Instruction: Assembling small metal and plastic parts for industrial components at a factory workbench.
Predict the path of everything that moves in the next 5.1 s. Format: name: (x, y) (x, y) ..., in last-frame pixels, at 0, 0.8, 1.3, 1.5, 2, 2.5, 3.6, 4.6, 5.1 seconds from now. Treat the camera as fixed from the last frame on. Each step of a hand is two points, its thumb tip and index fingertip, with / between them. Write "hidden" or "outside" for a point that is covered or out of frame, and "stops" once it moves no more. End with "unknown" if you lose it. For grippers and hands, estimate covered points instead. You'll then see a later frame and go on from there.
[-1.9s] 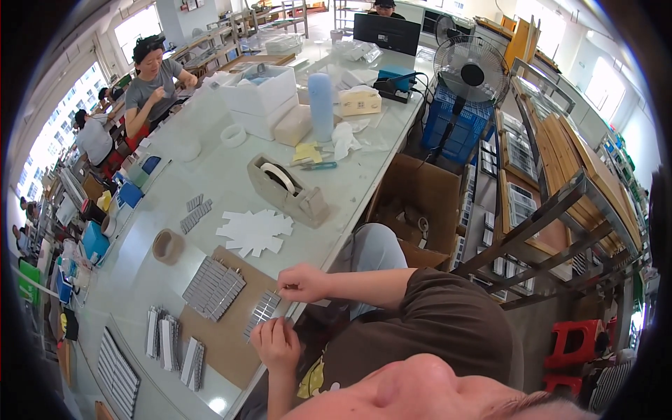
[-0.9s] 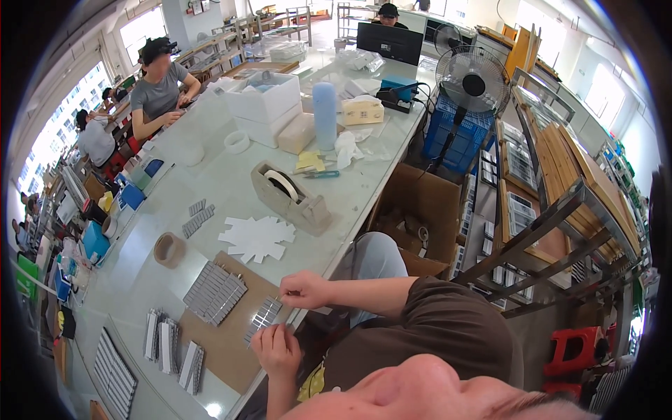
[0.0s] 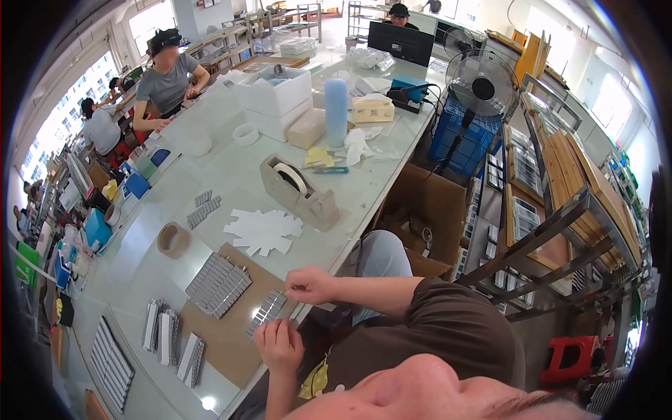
white paper strip: (302, 313) (319, 307) (321, 313) (322, 313) (322, 313) (325, 313) hidden (324, 305) (323, 306)
right hand: (290, 295)/(293, 292) (300, 294)/(300, 293) (300, 304)/(300, 303) (301, 305)/(299, 302) (301, 302)/(300, 300) (301, 300)/(300, 298) (302, 305)/(301, 302) (293, 297)/(294, 294) (293, 296)/(292, 293)

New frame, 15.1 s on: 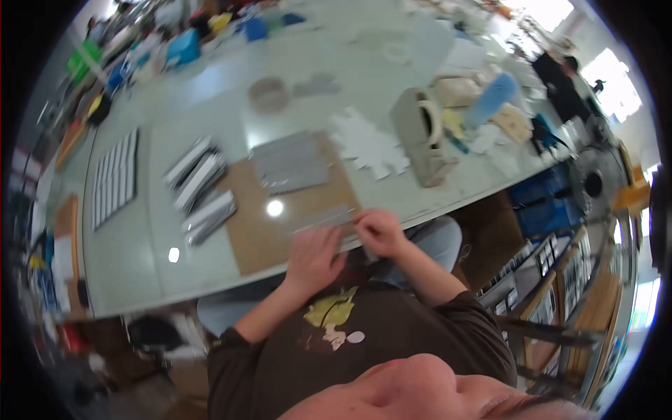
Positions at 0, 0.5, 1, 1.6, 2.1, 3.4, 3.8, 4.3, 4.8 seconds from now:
white paper strip: (371, 254) (366, 258) (369, 260) (371, 260) (371, 259) (366, 258) (363, 262) (358, 267) (358, 267)
left hand: (342, 256)/(337, 231) (346, 261)/(340, 230) (348, 261)/(343, 229) (341, 260)/(338, 236) (337, 258)/(337, 242) (335, 259)/(336, 246) (338, 260)/(339, 249) (337, 253)/(330, 236) (338, 253)/(330, 236)

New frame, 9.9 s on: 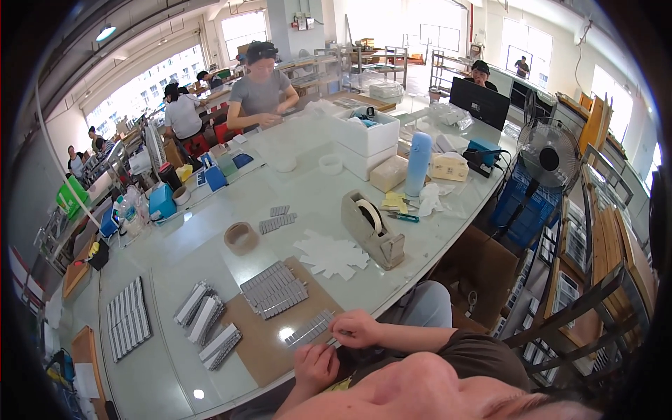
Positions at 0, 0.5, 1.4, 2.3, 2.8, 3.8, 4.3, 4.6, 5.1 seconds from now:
white paper strip: hidden hidden hidden (340, 351) (357, 335) (316, 329) stops
left hand: (334, 353)/(332, 349) (334, 360)/(332, 355) (318, 368)/(304, 351) stops
right hand: (336, 335)/(339, 333) (337, 340)/(340, 337) (328, 351)/(326, 348) (333, 353)/(332, 349) (352, 322)/(352, 321) (335, 308)/(334, 303) (334, 312)/(333, 308) (333, 313)/(332, 309) (337, 311)/(335, 304)

